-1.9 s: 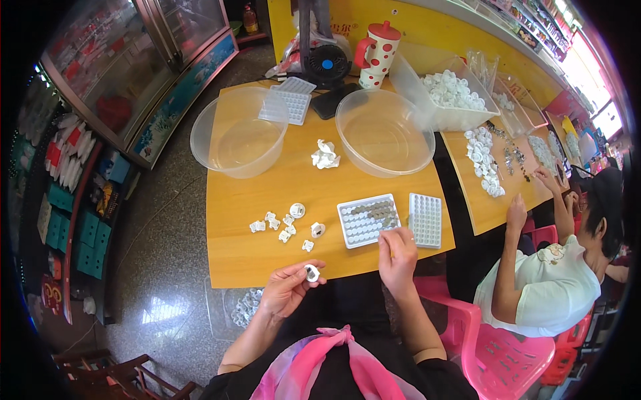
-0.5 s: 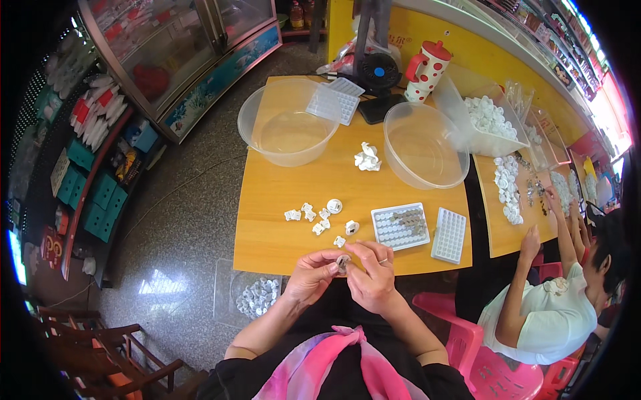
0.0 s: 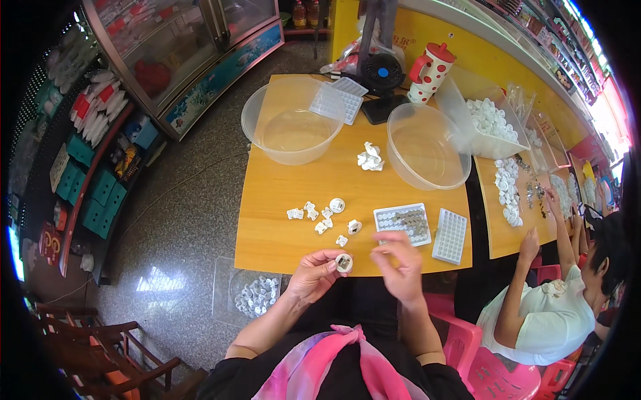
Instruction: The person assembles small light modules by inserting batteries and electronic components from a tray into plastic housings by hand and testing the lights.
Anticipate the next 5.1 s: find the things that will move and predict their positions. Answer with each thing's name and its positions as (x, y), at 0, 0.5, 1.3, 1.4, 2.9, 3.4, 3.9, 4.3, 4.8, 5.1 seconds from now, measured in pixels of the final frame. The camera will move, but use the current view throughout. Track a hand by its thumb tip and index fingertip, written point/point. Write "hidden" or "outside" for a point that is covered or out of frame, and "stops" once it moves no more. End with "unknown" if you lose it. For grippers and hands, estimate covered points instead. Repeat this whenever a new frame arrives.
round white plastic light housing: (344, 263) (341, 258) (343, 258) (344, 259) (338, 267) (308, 251) (317, 253) (327, 257) stops
small white plastic cover: (342, 240) (342, 240) (342, 240) (342, 240) (342, 240) (339, 240) (335, 254) (331, 268) stops
silver button battery: hidden hidden (360, 254) (356, 257) (339, 266) hidden hidden hidden hidden hidden
left hand: (332, 264)/(341, 254) (330, 258)/(340, 249) (333, 259)/(342, 248) (334, 259)/(342, 248) (330, 266)/(341, 259) (297, 250)/(306, 244) (306, 254)/(316, 245) (316, 257)/(328, 249) stops
right hand: (377, 255)/(378, 253) (401, 225)/(398, 216) (367, 255)/(368, 252) (361, 260)/(362, 257) (340, 265)/(348, 264) (332, 261)/(340, 243) (341, 286)/(334, 276) (329, 276)/(334, 261) (326, 271)/(330, 255) (326, 269)/(328, 256)

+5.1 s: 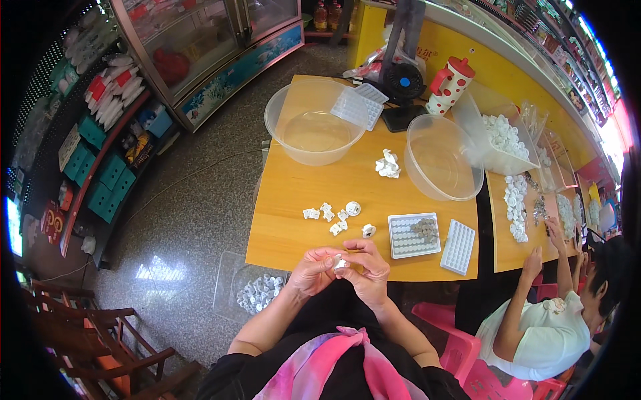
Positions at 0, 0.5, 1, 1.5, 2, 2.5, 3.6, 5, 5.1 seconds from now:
round white plastic light housing: (340, 262) (345, 263) (343, 259) (346, 262) (346, 264) (346, 262) (348, 263) (243, 285) (247, 285)
small white plastic cover: (342, 264) (347, 264) (345, 260) (347, 262) (347, 264) (347, 262) (348, 263) (243, 285) (247, 285)
left hand: (329, 259)/(342, 254) (338, 258)/(347, 253) (338, 256)/(349, 248) (343, 264)/(351, 250) (345, 266)/(352, 252) (345, 265)/(353, 251) (346, 269)/(353, 251) (240, 286)/(242, 280) (247, 284)/(249, 280)
right hand: (339, 269)/(343, 257) (343, 269)/(348, 255) (355, 269)/(359, 253) (351, 269)/(355, 256) (351, 272)/(359, 260) (353, 265)/(358, 256) (355, 265)/(360, 253) (349, 267)/(349, 259) (350, 261)/(352, 254)

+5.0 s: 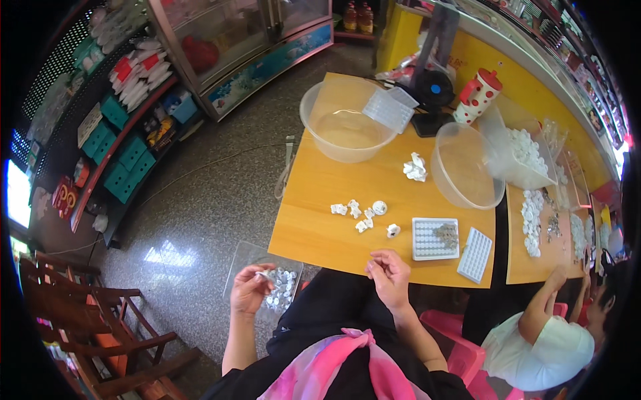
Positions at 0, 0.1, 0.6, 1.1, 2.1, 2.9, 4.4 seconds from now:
round white plastic light housing: (393, 230) (393, 230) (393, 230) (373, 267) (379, 256) (380, 262) (383, 259)
left hand: (259, 276)/(262, 270) (264, 275)/(267, 271) (276, 294)/(276, 290) (369, 263)/(378, 239) (372, 249)/(386, 244) (375, 253)/(390, 258) (378, 249)/(390, 253)
right hand: (371, 265)/(372, 257) (373, 260)/(375, 252) (394, 238)/(400, 226) (372, 273)/(381, 253) (434, 237)/(434, 232) (401, 270)/(404, 264) (440, 234)/(441, 230)

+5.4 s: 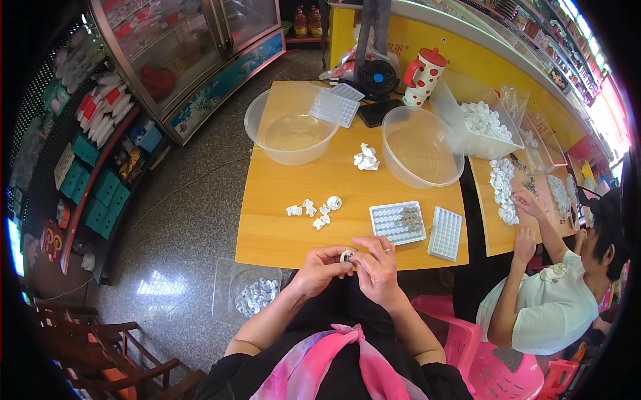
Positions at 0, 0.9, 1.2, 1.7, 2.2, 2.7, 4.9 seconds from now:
round white plastic light housing: (347, 257) (319, 257) (297, 253) (296, 247) (318, 255) (325, 265) (337, 265)
small white plastic cover: (319, 223) (319, 223) (319, 223) (328, 241) (339, 262) (328, 264) (338, 265)
left hand: (348, 259)/(356, 255) (322, 254)/(327, 256) (299, 253)/(305, 250) (289, 251)/(299, 237) (304, 249)/(323, 248) (317, 254)/(333, 263) (334, 266)/(342, 255)
right hand: (357, 262)/(356, 256) (356, 257)/(356, 252) (331, 242)/(331, 233) (334, 273)/(333, 256) (343, 268)/(344, 261) (341, 273)/(334, 263) (347, 266)/(346, 261)

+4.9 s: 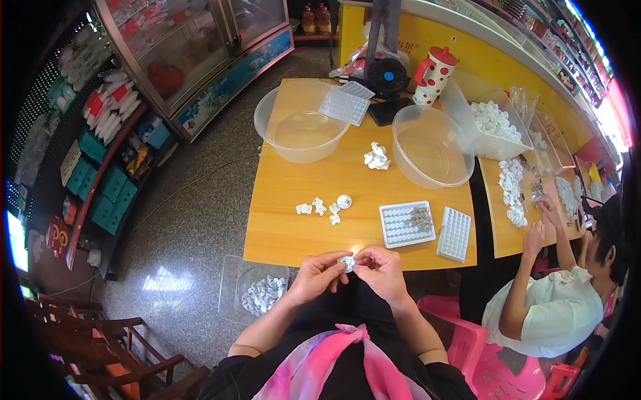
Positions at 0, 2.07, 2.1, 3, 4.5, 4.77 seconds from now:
round white plastic light housing: (345, 201) (345, 201) (345, 201) (345, 201) (347, 251) (344, 246)
left hand: (343, 265)/(351, 254) (344, 271)/(355, 256) (345, 272)/(355, 257) (268, 293)/(275, 286) (342, 253)/(351, 243) (337, 247)/(347, 239)
right hand: (356, 265)/(355, 260) (353, 265)/(354, 265) (352, 266)/(354, 266) (341, 264)/(345, 262) (369, 249)/(366, 243) (417, 224)/(416, 218)

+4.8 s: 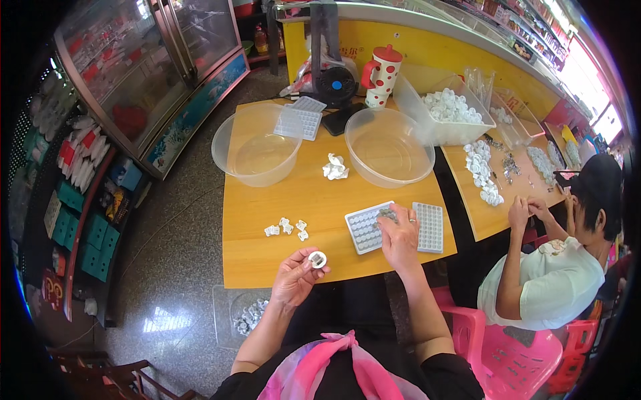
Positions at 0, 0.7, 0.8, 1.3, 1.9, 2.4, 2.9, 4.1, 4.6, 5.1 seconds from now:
round white plastic light housing: (317, 260) (322, 263) (326, 265) (323, 269) (322, 262) (324, 265) (329, 271) (325, 274) (322, 279) (282, 265)
silver button battery: hidden (342, 258) (329, 267) (324, 268) (322, 262) (324, 265) hidden hidden hidden hidden
silver button battery: hidden hidden hidden hidden hidden (384, 230) (329, 268) (325, 272) hidden hidden
left hand: (308, 262)/(317, 253) (309, 254)/(327, 257) (313, 254)/(331, 259) (315, 255)/(332, 262) (309, 254)/(328, 256) (313, 257)/(329, 263) (320, 262)/(329, 262) (318, 266)/(325, 267) (319, 275)/(324, 274) (266, 264)/(280, 260)
right hand: (385, 226)/(383, 220) (350, 261)/(351, 258) (340, 273)/(336, 266) (340, 270)/(335, 264) (397, 232)/(398, 229) (388, 236)/(389, 232) (337, 276)/(333, 271) (330, 275)/(331, 273) (321, 279)/(330, 276) (300, 250)/(304, 237)

